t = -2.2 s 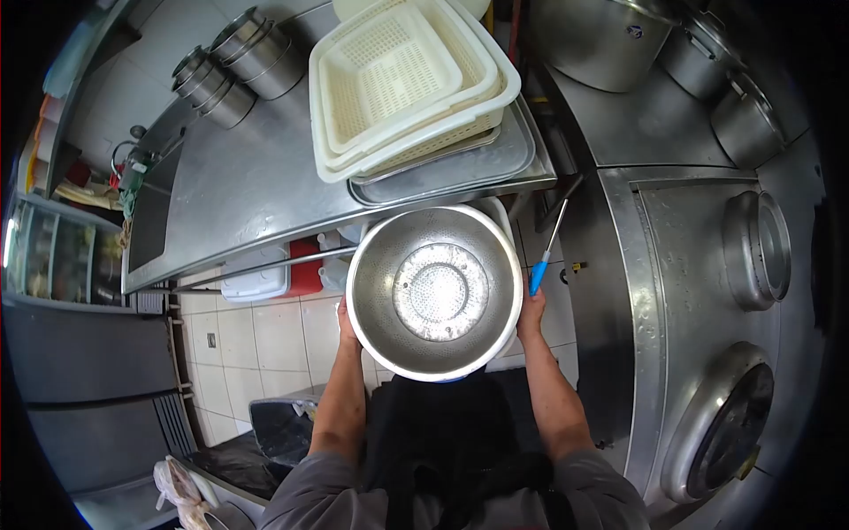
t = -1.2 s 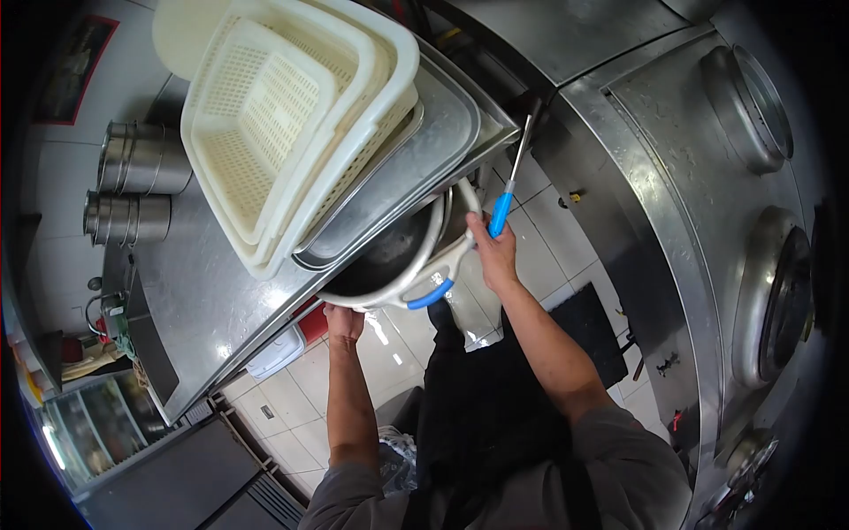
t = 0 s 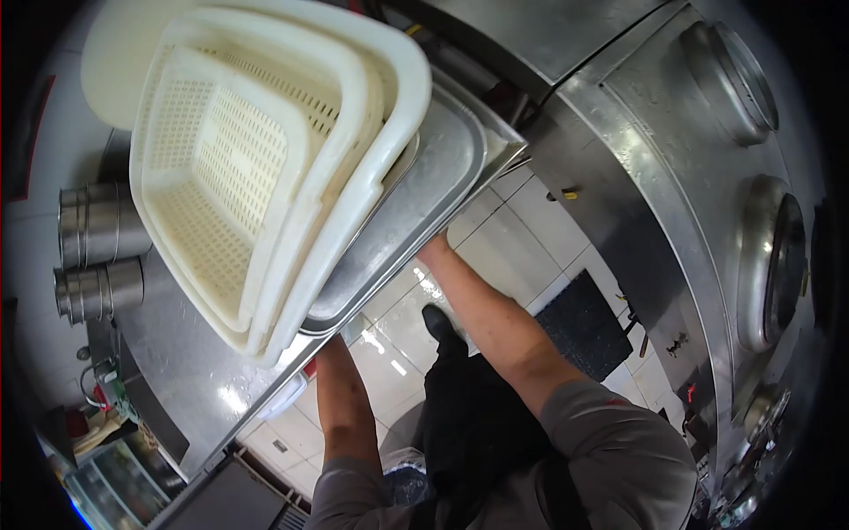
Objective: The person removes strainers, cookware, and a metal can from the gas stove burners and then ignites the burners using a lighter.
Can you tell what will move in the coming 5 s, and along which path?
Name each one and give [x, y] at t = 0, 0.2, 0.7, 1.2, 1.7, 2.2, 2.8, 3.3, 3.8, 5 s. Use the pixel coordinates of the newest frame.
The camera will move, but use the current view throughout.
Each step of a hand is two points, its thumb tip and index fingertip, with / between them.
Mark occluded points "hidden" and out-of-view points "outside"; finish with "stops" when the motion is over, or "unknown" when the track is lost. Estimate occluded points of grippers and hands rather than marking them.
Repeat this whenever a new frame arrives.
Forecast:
blue-handled long lighter: [466, 208] [461, 208] [603, 331] [698, 454] [700, 505] [733, 483] [752, 466] [756, 456] hidden [715, 15]
steel pot with wire strainers: hidden hidden hidden [768, 415] [768, 415] [768, 415] [768, 415] [768, 414] [802, 381] outside
left hand: [312, 279]/[310, 267] [330, 284]/[326, 273] [406, 354]/[386, 329] [563, 332]/[561, 315] [768, 404]/[764, 399] [777, 441]/[768, 440] [765, 448]/[758, 443] [772, 409]/[774, 403] unknown
right hand: [423, 197]/[413, 188] [427, 210]/[424, 204] [583, 354]/[583, 351] [688, 461]/[688, 455] [702, 494]/[700, 491] [738, 471]/[737, 467] [755, 459]/[753, 453] [757, 446]/[754, 447] unknown

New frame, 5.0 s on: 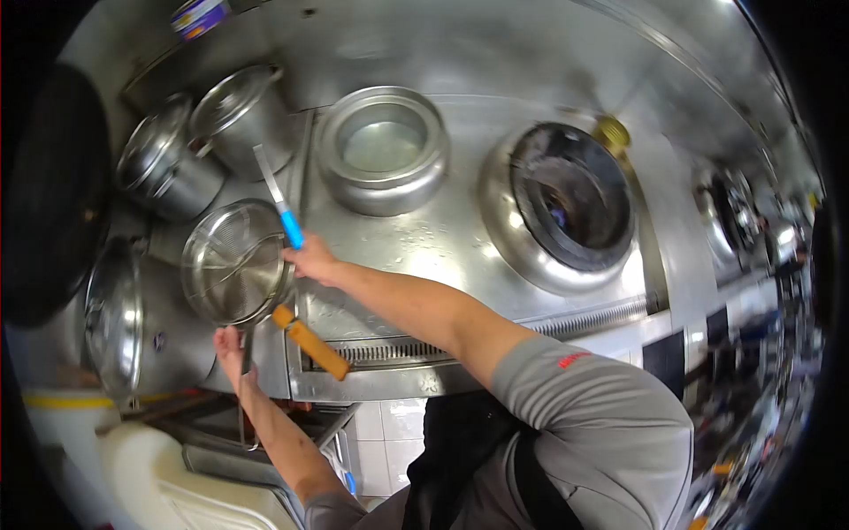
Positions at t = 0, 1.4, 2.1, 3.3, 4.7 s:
blue-handled long lighter: [283, 208] [678, 425] [776, 422] [801, 366] [762, 217]
steel pot with wire strainers: [240, 262] hidden hidden hidden [726, 192]
left hand: [229, 330]/[224, 327] [705, 317]/[704, 314] [764, 332]/[764, 332] [779, 302]/[778, 301] [730, 187]/[724, 185]
right hand: [284, 252]/[289, 247] [669, 435]/[667, 438] [775, 413]/[772, 413] [799, 359]/[797, 359] [758, 219]/[756, 222]

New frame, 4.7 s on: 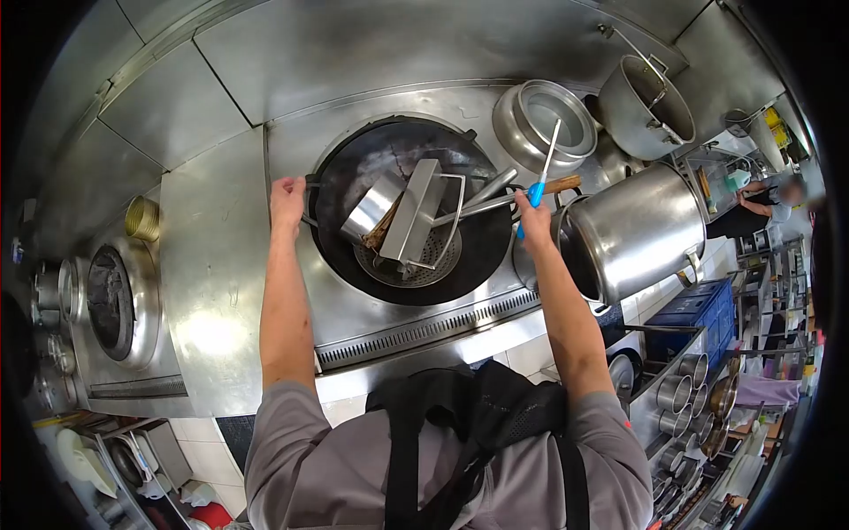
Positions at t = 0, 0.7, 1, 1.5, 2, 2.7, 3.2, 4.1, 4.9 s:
blue-handled long lighter: [543, 180] [533, 171] [541, 184] [546, 187] [542, 186] [542, 212] [528, 220] [541, 188] [531, 178]
black wok filled with utensils: [411, 212] [408, 215] [411, 214] [408, 218] [408, 218] [408, 218] [408, 218] [406, 217] [400, 235]
left hand: [300, 176]/[291, 179] [303, 188]/[295, 194] [304, 192]/[299, 192] [288, 219]/[274, 217] [279, 229]/[273, 227] [300, 250]/[293, 245] [303, 249]/[297, 240] [303, 195]/[290, 204] [266, 243]/[253, 243]
right hand: [519, 192]/[518, 199] [513, 186]/[512, 192] [518, 195]/[516, 201] [521, 196]/[521, 202] [518, 195]/[518, 199] [521, 226]/[520, 222] [514, 235]/[514, 227] [514, 198]/[517, 197] [515, 200]/[516, 199]

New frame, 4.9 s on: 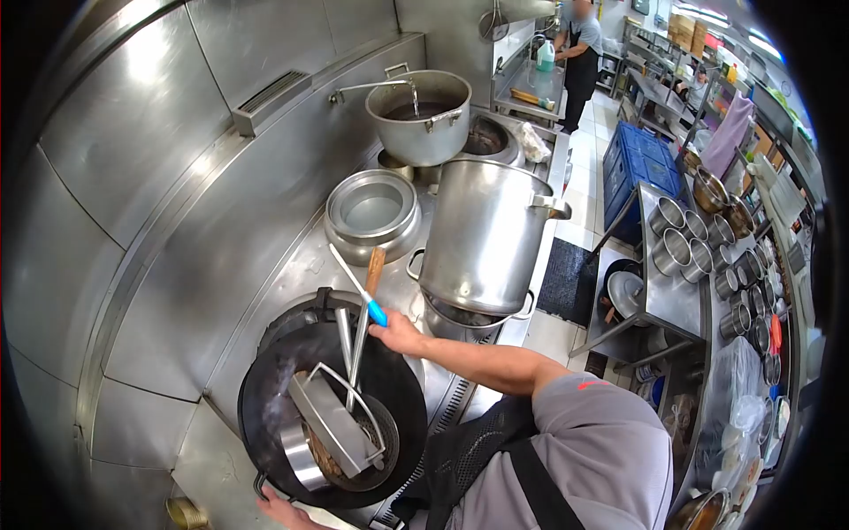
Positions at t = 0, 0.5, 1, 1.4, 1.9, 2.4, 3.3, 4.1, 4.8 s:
blue-handled long lighter: [367, 298] [350, 355] [334, 414] [323, 458] [327, 466] [333, 475] hidden [647, 404] [632, 317]
black wok filled with utensils: [333, 416] [328, 464] [324, 511] outside outside outside outside stops

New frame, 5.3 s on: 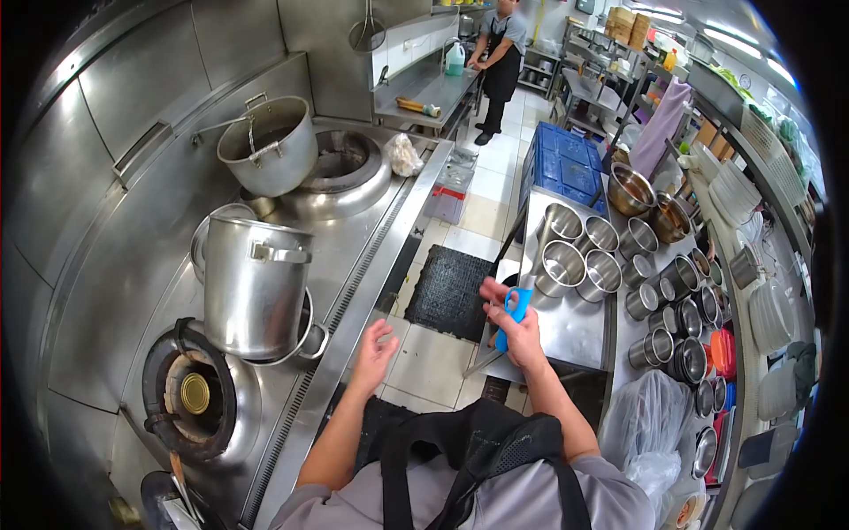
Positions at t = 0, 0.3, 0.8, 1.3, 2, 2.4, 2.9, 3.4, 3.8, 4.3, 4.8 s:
blue-handled long lighter: [525, 285] [543, 254] [443, 126] [435, 313] [401, 406] [450, 417] [404, 412] [378, 428] [416, 394] [397, 366] [392, 340]
left hand: [399, 341]/[387, 322] [501, 332]/[476, 295] [506, 371]/[474, 333] [442, 425]/[425, 401] [380, 464]/[370, 448] [389, 455]/[380, 440] [395, 448]/[384, 432] [379, 451]/[367, 438] [361, 464]/[348, 454] [300, 454]/[283, 444] [191, 379]/[171, 378]
right hand: [490, 312]/[489, 290] [506, 271]/[514, 233] [413, 155]/[421, 140] [425, 342]/[426, 335] [410, 429]/[411, 416] [447, 436]/[450, 421] [404, 438]/[403, 423] [374, 440]/[370, 427] [416, 417]/[416, 405] [401, 385]/[398, 375] [392, 361]/[399, 353]

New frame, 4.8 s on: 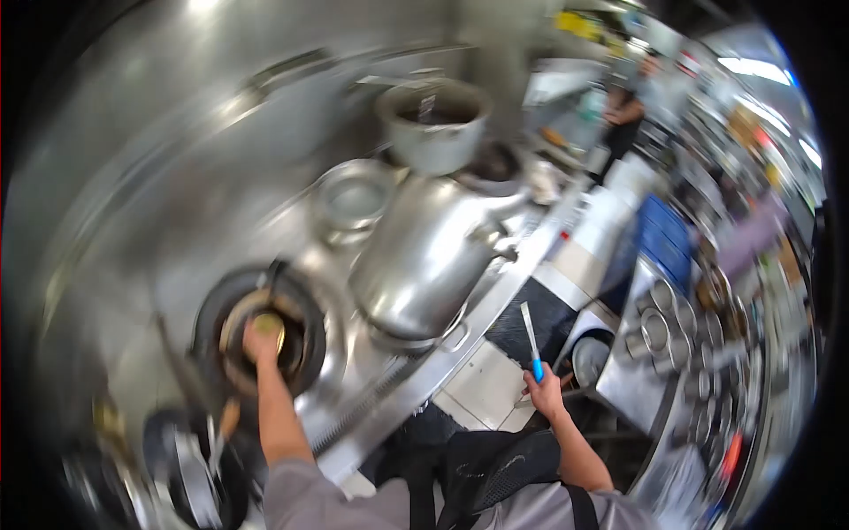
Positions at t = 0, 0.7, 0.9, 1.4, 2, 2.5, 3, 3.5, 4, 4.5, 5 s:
blue-handled long lighter: [535, 355] [560, 430] [554, 417] [570, 425] [587, 407] [598, 380] [609, 396] [569, 435] [500, 516] [571, 458] [610, 414]
gold metal can: [268, 330] [268, 339] [267, 338] [263, 339] [252, 323] [241, 318] [314, 409] [382, 476] [439, 508] [523, 462] [590, 419]
left hand: [281, 328]/[252, 317] [282, 329]/[241, 316] [285, 337]/[246, 317] [281, 340]/[241, 321] [269, 328]/[227, 312] [253, 324]/[191, 331] [308, 449]/[269, 440] [360, 520]/[361, 488] outside/[421, 507] [495, 495]/[512, 465] outside
right hand: [529, 374]/[534, 369] [544, 453]/[550, 454] [541, 440]/[548, 442] [556, 450]/[565, 450] [574, 430]/[582, 429] [589, 400]/[598, 388] [604, 416]/[611, 401] [570, 455]/[575, 437] outside/[496, 517] [567, 480]/[564, 469] [611, 431]/[611, 424]

